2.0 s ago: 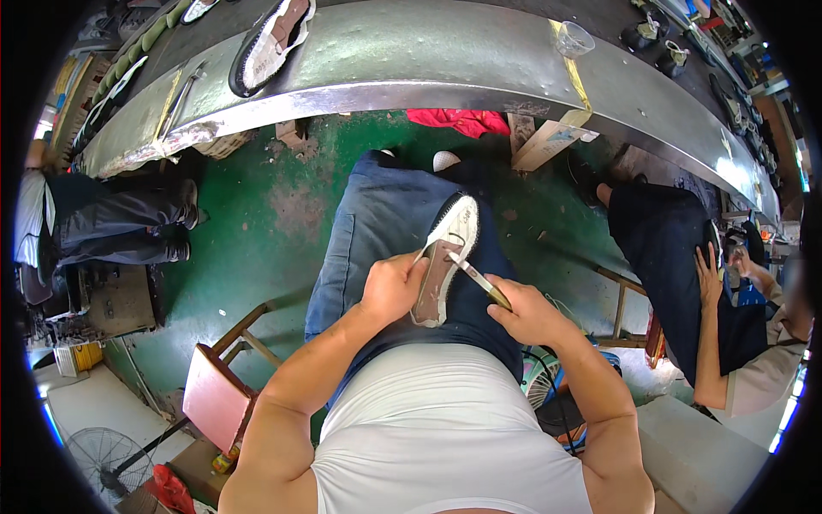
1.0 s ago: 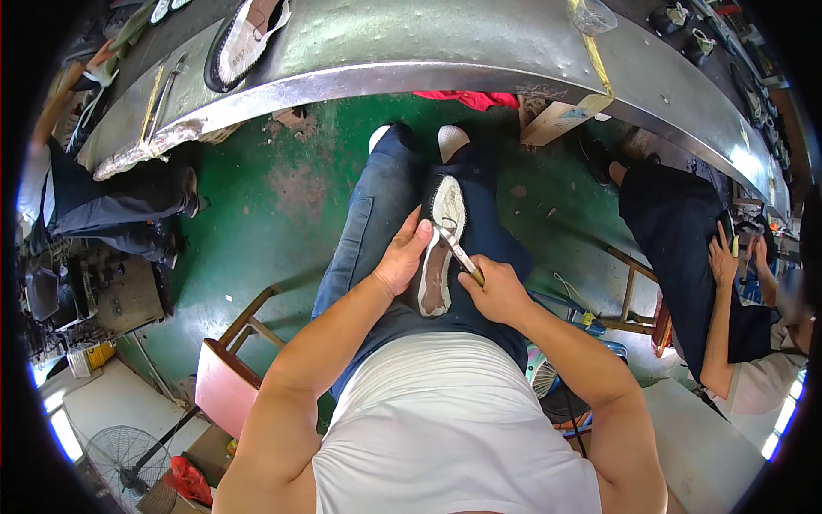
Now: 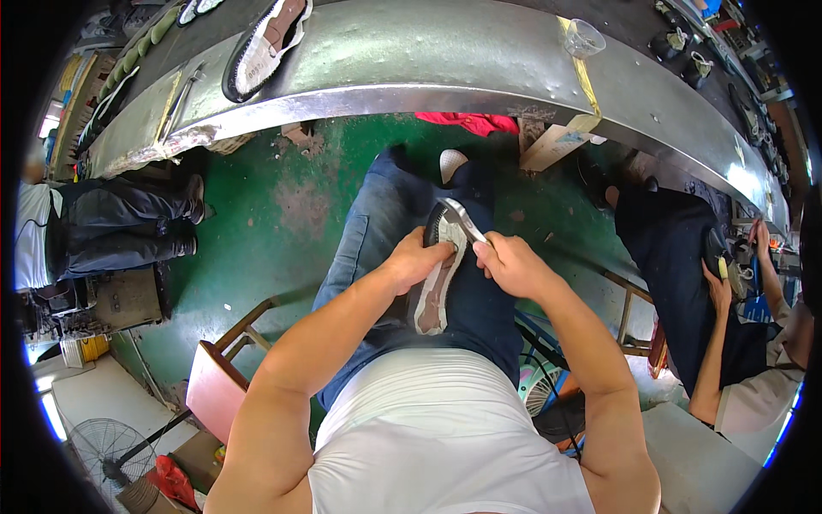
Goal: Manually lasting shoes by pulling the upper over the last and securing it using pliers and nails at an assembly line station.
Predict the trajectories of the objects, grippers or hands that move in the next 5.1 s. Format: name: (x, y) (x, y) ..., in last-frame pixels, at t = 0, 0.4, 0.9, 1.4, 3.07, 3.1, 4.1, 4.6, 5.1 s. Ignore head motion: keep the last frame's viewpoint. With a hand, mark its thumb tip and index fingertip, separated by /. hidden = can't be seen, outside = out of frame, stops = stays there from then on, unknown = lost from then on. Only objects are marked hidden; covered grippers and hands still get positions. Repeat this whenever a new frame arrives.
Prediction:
metal lasting pliers: (469, 225) (471, 290) (476, 300) (472, 309) (491, 260) (491, 259) (484, 267) (443, 259) (451, 246)
black loafer on a last (1): (439, 266) (434, 265) (444, 266) (445, 266) outside outside outside stops
black loafer on a last (2): (266, 46) (266, 46) (266, 46) (266, 46) (266, 46) (266, 46) (406, 258) (414, 263) (420, 259)
left hand: (451, 245)/(441, 238) (449, 242)/(443, 236) (447, 264)/(432, 232) (435, 302)/(412, 258) outside outside (399, 233)/(393, 192) (408, 239)/(404, 193) (407, 222)/(410, 194)
right hand: (473, 247)/(484, 265) (480, 311)/(489, 305) (483, 321)/(496, 319) (486, 323)/(499, 332) (500, 270)/(483, 288) (500, 269)/(483, 287) (480, 303)/(479, 294) (449, 294)/(438, 287) (452, 279)/(455, 277)

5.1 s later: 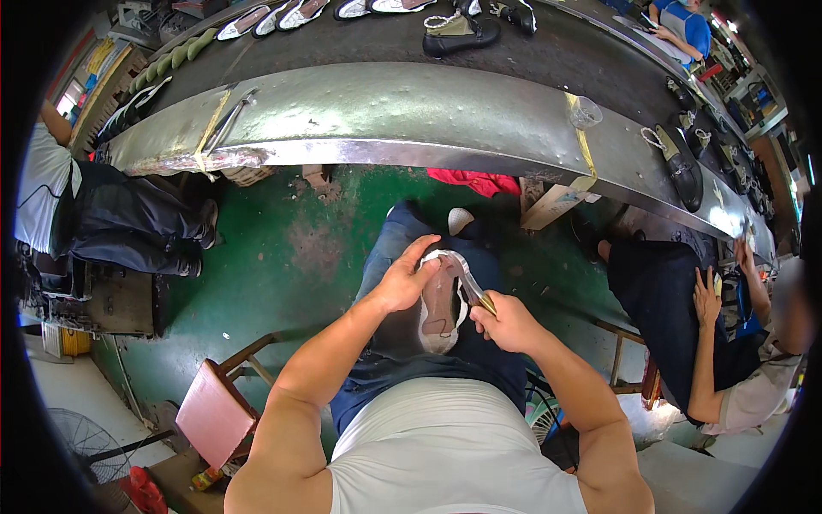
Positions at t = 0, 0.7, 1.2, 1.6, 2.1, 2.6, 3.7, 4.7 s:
metal lasting pliers: (473, 285) (489, 331) (489, 317) (510, 282) (531, 255) (499, 287) (463, 332) (485, 288)
black loafer on a last (2): (441, 299) (439, 301) (453, 360) (466, 333) (480, 313) (457, 306) (463, 300) (463, 299)
left hand: (436, 263)/(438, 240) (441, 291)/(431, 249) (457, 387)/(462, 327) (458, 353)/(465, 301) (449, 308)/(454, 284) (433, 285)/(432, 298) (425, 289)/(434, 293) (451, 323)/(449, 293)
right hand: (473, 313)/(475, 313) (502, 351)/(495, 334) (470, 345)/(471, 321) (484, 340)/(493, 296) (509, 294)/(510, 278) (471, 318)/(478, 304) (477, 351)/(483, 341) (490, 305)/(502, 309)

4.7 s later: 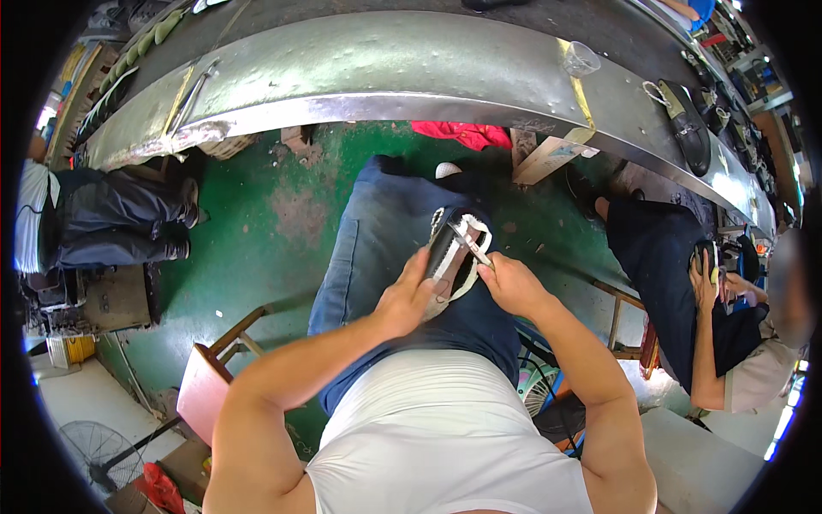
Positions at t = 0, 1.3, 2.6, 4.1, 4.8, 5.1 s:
metal lasting pliers: (474, 249) (505, 280) (461, 257) (472, 292) (485, 306) (494, 299)
left hand: (438, 288)/(434, 255) (462, 215)/(445, 190) (422, 231)/(431, 229) (453, 243)/(422, 230) (454, 276)/(424, 229) (441, 296)/(413, 245)
right hand: (479, 268)/(493, 272) (499, 313)/(496, 299) (478, 284)/(488, 281) (487, 310)/(494, 301) (497, 320)/(504, 333) (502, 311)/(507, 327)

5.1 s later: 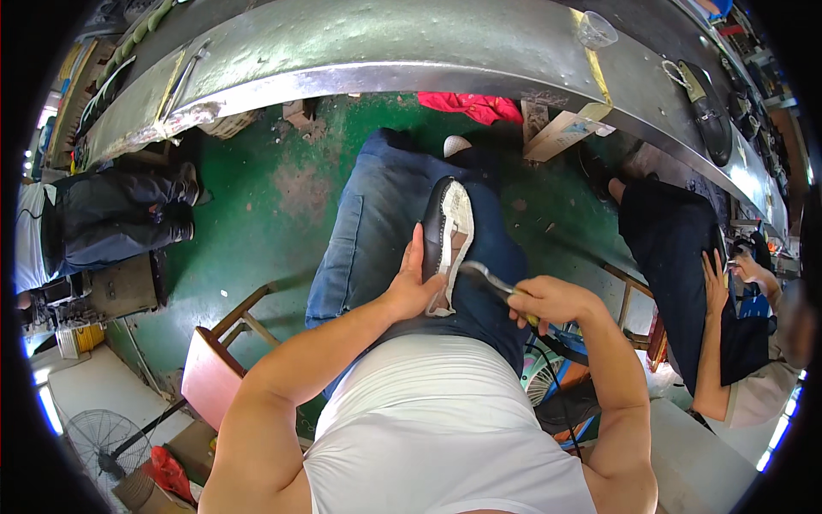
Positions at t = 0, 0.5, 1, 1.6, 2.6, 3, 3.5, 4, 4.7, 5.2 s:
metal lasting pliers: (496, 283) (489, 218) (522, 74) (518, 61) (529, 84) (514, 65) (469, 216) (494, 250) (450, 234) (442, 241)
black loafer on a last (2): (447, 245) (444, 242) (389, 12) outside outside stops
black loafer on a last (3): hidden hidden outside outside outside outside (326, 20) (390, 190) (413, 252) (411, 252)
black loafer on a last (4): hidden hidden outside outside outside outside (266, 19) stops
left hand: (441, 279)/(412, 225) (442, 285)/(412, 224) (362, 34)/(352, 9) outside outside (282, 3)/(261, 23) outside (383, 148)/(369, 106) (407, 212)/(406, 180) (408, 212)/(404, 179)
right hand: (504, 296)/(509, 313) (498, 245)/(497, 251) (538, 101)/(555, 71) (538, 84)/(554, 57) (535, 99)/(555, 69) (526, 85)/(543, 56) (473, 248)/(475, 242) (487, 284)/(492, 274) (455, 264)/(456, 262) (468, 267)/(473, 257)

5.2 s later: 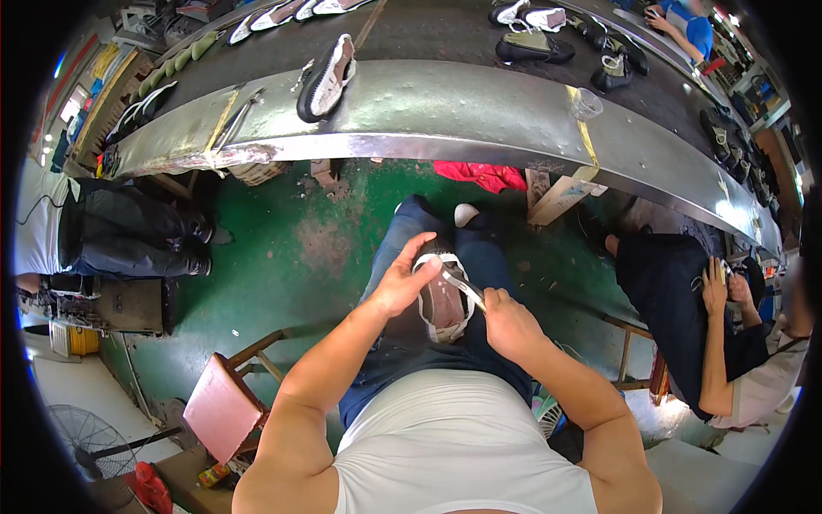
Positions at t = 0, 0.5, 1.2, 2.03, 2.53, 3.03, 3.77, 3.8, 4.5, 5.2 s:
metal lasting pliers: (465, 288) (525, 301) (499, 301) (476, 321) (487, 295) (509, 265) (505, 302) (511, 304) (499, 312) (482, 294)
black loafer on a last (3): (442, 293) (457, 259) (464, 290) (468, 294) (472, 288) (477, 282) (473, 281) (473, 273) (463, 292) (462, 293)
left hand: (439, 261)/(435, 234) (461, 289)/(443, 225) (442, 291)/(442, 273) (439, 295)/(444, 291) (449, 299)/(444, 279) (465, 310)/(478, 281) (444, 323)/(444, 271) (441, 317)/(445, 265) (447, 306)/(444, 287) (444, 279)/(452, 273)
right hand: (486, 310)/(490, 302) (519, 330)/(518, 318) (504, 333)/(504, 319) (506, 338)/(503, 324) (507, 314)/(507, 292) (513, 291)/(515, 287) (500, 332)/(505, 335) (505, 332)/(507, 336) (509, 343)/(505, 323) (497, 314)/(507, 313)

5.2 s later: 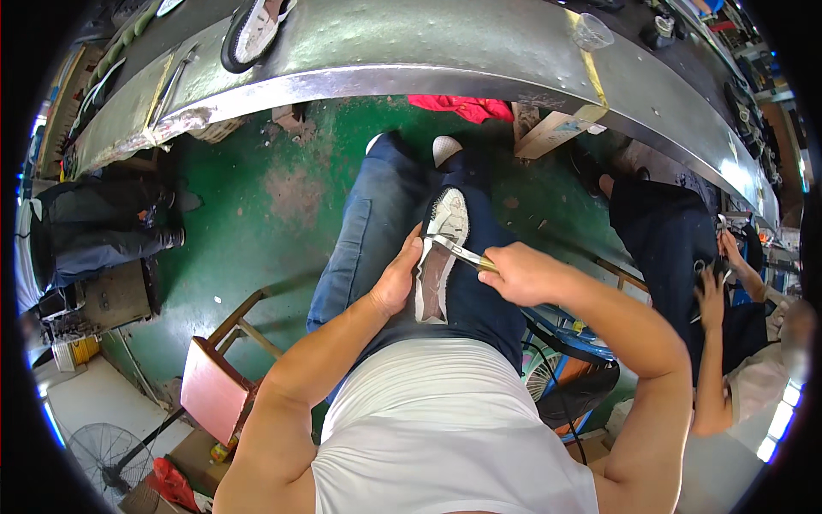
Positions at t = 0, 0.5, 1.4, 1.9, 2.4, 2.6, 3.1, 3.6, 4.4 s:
metal lasting pliers: (464, 253) (473, 253) (486, 234) (466, 256) (462, 270) (491, 260) (481, 213) (482, 176) (495, 234)
black loafer on a last (3): (439, 254) (444, 250) (449, 250) (448, 253) (446, 249) (441, 252) (448, 254) (452, 251) (427, 35)
left hand: (418, 235)/(429, 223) (439, 239)/(430, 216) (450, 251)/(458, 223) (446, 264)/(423, 217) (437, 291)/(419, 234) (446, 237)/(423, 215) (460, 241)/(437, 206) (460, 245)/(439, 209) (456, 13)/(432, 2)
right hand: (481, 277)/(493, 274) (485, 278)/(488, 266) (487, 231)/(484, 255) (475, 271)/(488, 271) (475, 292)/(487, 289) (492, 280)/(492, 290) (493, 218)/(507, 238) (485, 218)/(496, 233) (504, 246)/(485, 265)

